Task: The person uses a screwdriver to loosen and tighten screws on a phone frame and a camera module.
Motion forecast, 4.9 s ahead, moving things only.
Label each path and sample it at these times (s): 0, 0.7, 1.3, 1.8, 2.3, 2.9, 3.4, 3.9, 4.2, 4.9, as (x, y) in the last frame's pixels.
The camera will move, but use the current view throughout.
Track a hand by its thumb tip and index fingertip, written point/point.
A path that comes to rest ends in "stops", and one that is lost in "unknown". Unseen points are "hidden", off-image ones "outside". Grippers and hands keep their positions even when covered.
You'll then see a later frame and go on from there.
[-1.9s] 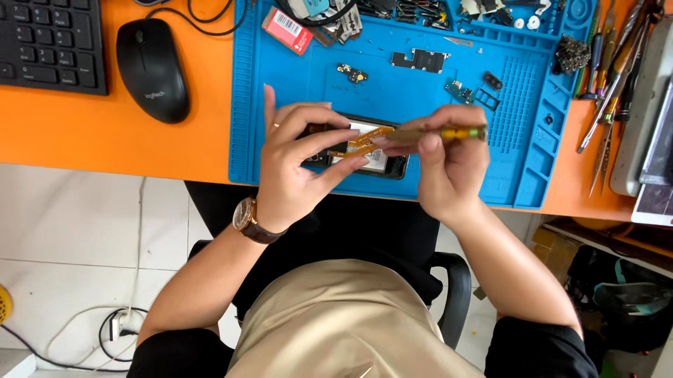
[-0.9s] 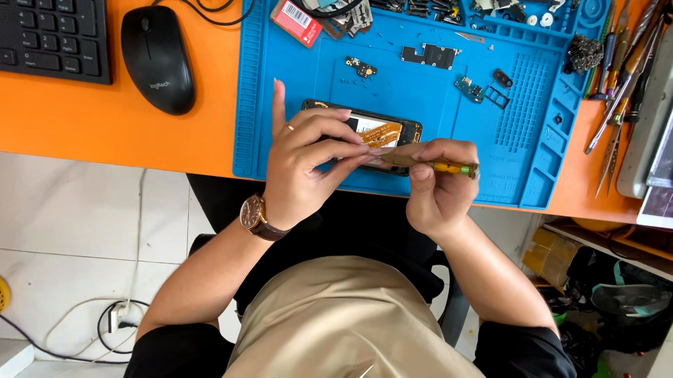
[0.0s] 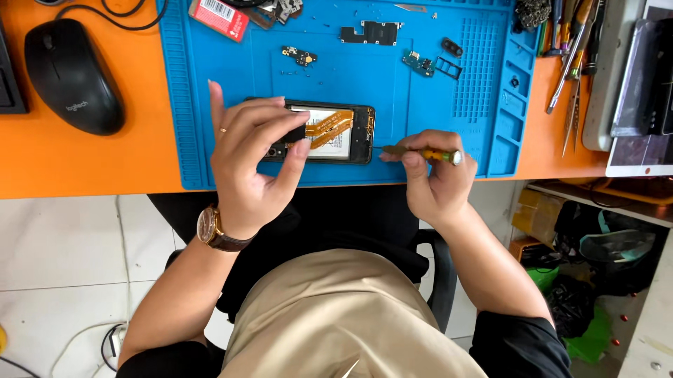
yellow-handled precision screwdriver: (423, 153) (395, 149) (393, 147) (414, 93) (369, 83) (387, 139) (386, 151) (387, 154) (383, 157) (407, 157)
opened black phone frame with orange flex cables: (311, 131) (314, 145) (313, 142) (317, 137) (321, 137) (317, 133) (313, 131) (315, 133) (312, 132) (311, 137)
left hand: (305, 139)/(305, 121) (308, 144)/(310, 124) (310, 146)/(311, 129) (315, 141)/(319, 131) (318, 141)/(320, 134) (329, 150)/(322, 143) (333, 160)/(326, 154) (332, 156)/(326, 155) (331, 156)/(323, 157) (339, 168)/(331, 144)
right hand: (410, 152)/(414, 145) (406, 153)/(417, 150) (393, 152)/(442, 152) (389, 97)/(395, 86) (352, 86)/(356, 72) (380, 143)/(375, 130) (383, 158)/(379, 144) (381, 153)/(379, 147) (378, 156)/(380, 150) (399, 156)/(402, 147)

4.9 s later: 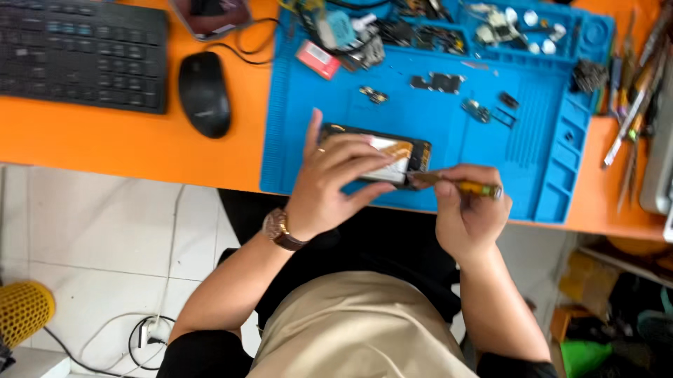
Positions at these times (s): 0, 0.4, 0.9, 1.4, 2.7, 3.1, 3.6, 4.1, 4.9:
yellow-handled precision screwdriver: (456, 184) (468, 189) (440, 194) (446, 161) (449, 111) (425, 104) (425, 112) (440, 158) (429, 183)
left hand: (394, 186)/(391, 164) (373, 163)/(377, 145) (401, 189)/(399, 178) (404, 197)/(387, 200) (395, 183)/(392, 176) (392, 188)/(396, 174) (377, 166)/(376, 157) (377, 171)/(369, 155) (378, 176)/(370, 171)
right hand: (450, 182)/(452, 175) (456, 182)/(456, 181) (424, 190)/(427, 182) (427, 191)/(428, 208) (426, 112)/(432, 109) (412, 104)/(418, 96) (412, 111)/(416, 106) (433, 162)/(437, 152) (421, 187)/(425, 175)

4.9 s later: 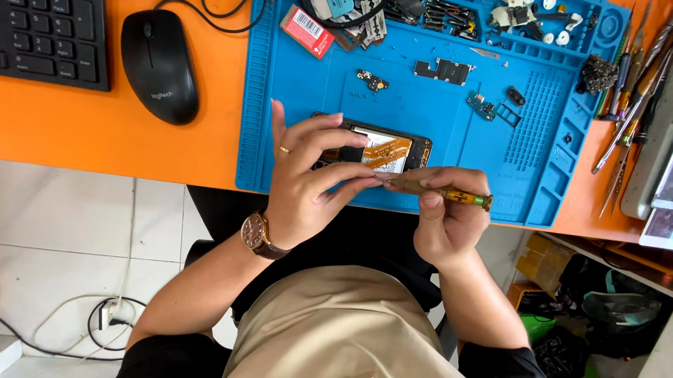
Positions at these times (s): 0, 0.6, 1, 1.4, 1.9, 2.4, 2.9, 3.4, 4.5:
yellow-handled precision screwdriver: (440, 192) (488, 194) (460, 206) (474, 200) (445, 205) (443, 201) (433, 195) (469, 205) (478, 184)
opened black phone frame with orange flex cables: (371, 150) (373, 150) (372, 151) (372, 153) (365, 150) (365, 149) (367, 149) (371, 149) (381, 164)
left hand: (380, 177)/(372, 172) (388, 180)/(388, 164) (390, 177)/(393, 166) (403, 203)/(393, 181) (382, 189)/(378, 180) (383, 189)/(375, 180) (382, 185)/(379, 176) (385, 180)/(390, 160) (397, 192)/(401, 174)
right hand: (432, 197)/(434, 181) (476, 191)/(478, 184) (441, 200)/(445, 195) (461, 203)/(459, 188) (438, 212)/(441, 196) (439, 207)/(439, 191) (415, 192)/(422, 184) (459, 201)/(459, 196) (444, 207)/(441, 207)

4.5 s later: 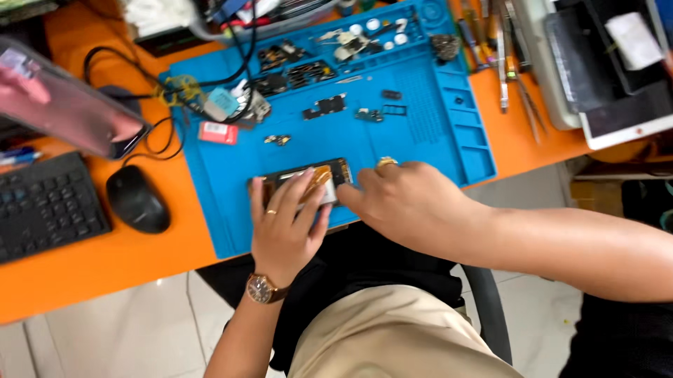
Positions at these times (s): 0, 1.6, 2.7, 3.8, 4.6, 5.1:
yellow-handled precision screwdriver: (383, 167) (334, 120) (340, 121) (352, 118) (353, 135) (356, 135)
opened black phone frame with orange flex cables: (303, 188) (293, 178) (285, 178) stops
left hand: (331, 203)/(324, 188) (317, 196)/(317, 190) (109, 112)/(72, 117) (276, 123)/(220, 95) (299, 151)/(292, 131) (294, 147)/(301, 136)
right hand: (365, 197)/(367, 198) (320, 122)/(327, 116) (325, 123)/(332, 116) (335, 117)/(348, 111) (353, 138)/(357, 131) (351, 137)/(358, 130)

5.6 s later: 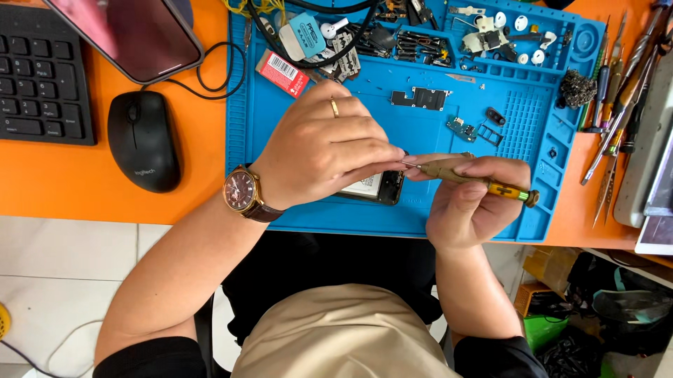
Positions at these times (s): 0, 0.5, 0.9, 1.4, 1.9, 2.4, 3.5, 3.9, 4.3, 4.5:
yellow-handled precision screwdriver: (475, 182) (473, 184) (461, 216) (529, 200) (544, 206) (469, 204) (431, 163) (387, 171) (393, 170) (414, 172)
opened black phone frame with orange flex cables: (360, 183) (360, 183) (360, 183) (343, 175) (390, 169) (348, 182) (339, 183) stops
left hand: (402, 165)/(400, 154) (387, 166)/(404, 108) (360, 99)/(379, 68) (387, 209)/(403, 147) (396, 160)/(389, 103) (317, 170)/(281, 155) (362, 220)/(361, 188) (366, 214)/(360, 183) stops
right hand: (479, 188)/(470, 170) (464, 179)/(466, 174) (453, 215)/(456, 208) (545, 198)/(532, 194) (559, 205)/(543, 200) (461, 204)/(455, 192) (388, 176)/(424, 174) (388, 171)/(421, 174) (386, 171)/(413, 165) (388, 171)/(423, 169)

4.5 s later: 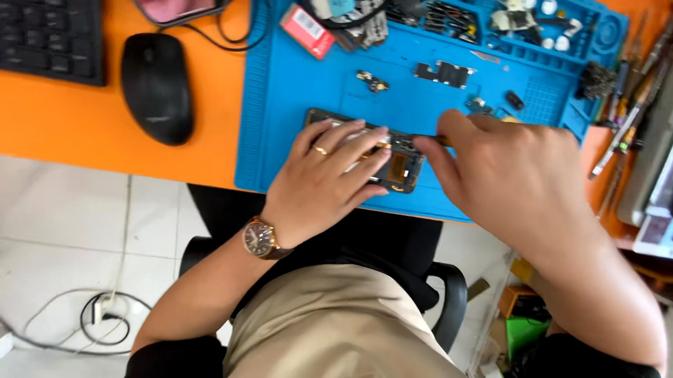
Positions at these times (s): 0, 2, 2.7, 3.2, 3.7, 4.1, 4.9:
yellow-handled precision screwdriver: (444, 140) (416, 108) (552, 85) (582, 106) (579, 105) (581, 107) (584, 109)
left hand: (388, 185)/(384, 149) (433, 4)/(413, 8) (470, 94)/(471, 75) (476, 98)/(472, 85) (472, 99)/(470, 84) stops
right hand: (416, 138)/(453, 137) (406, 106)/(401, 95) (575, 86)/(552, 77) (602, 111)/(566, 88) (596, 108)/(558, 88) (600, 111)/(566, 93) (601, 111)/(566, 93)

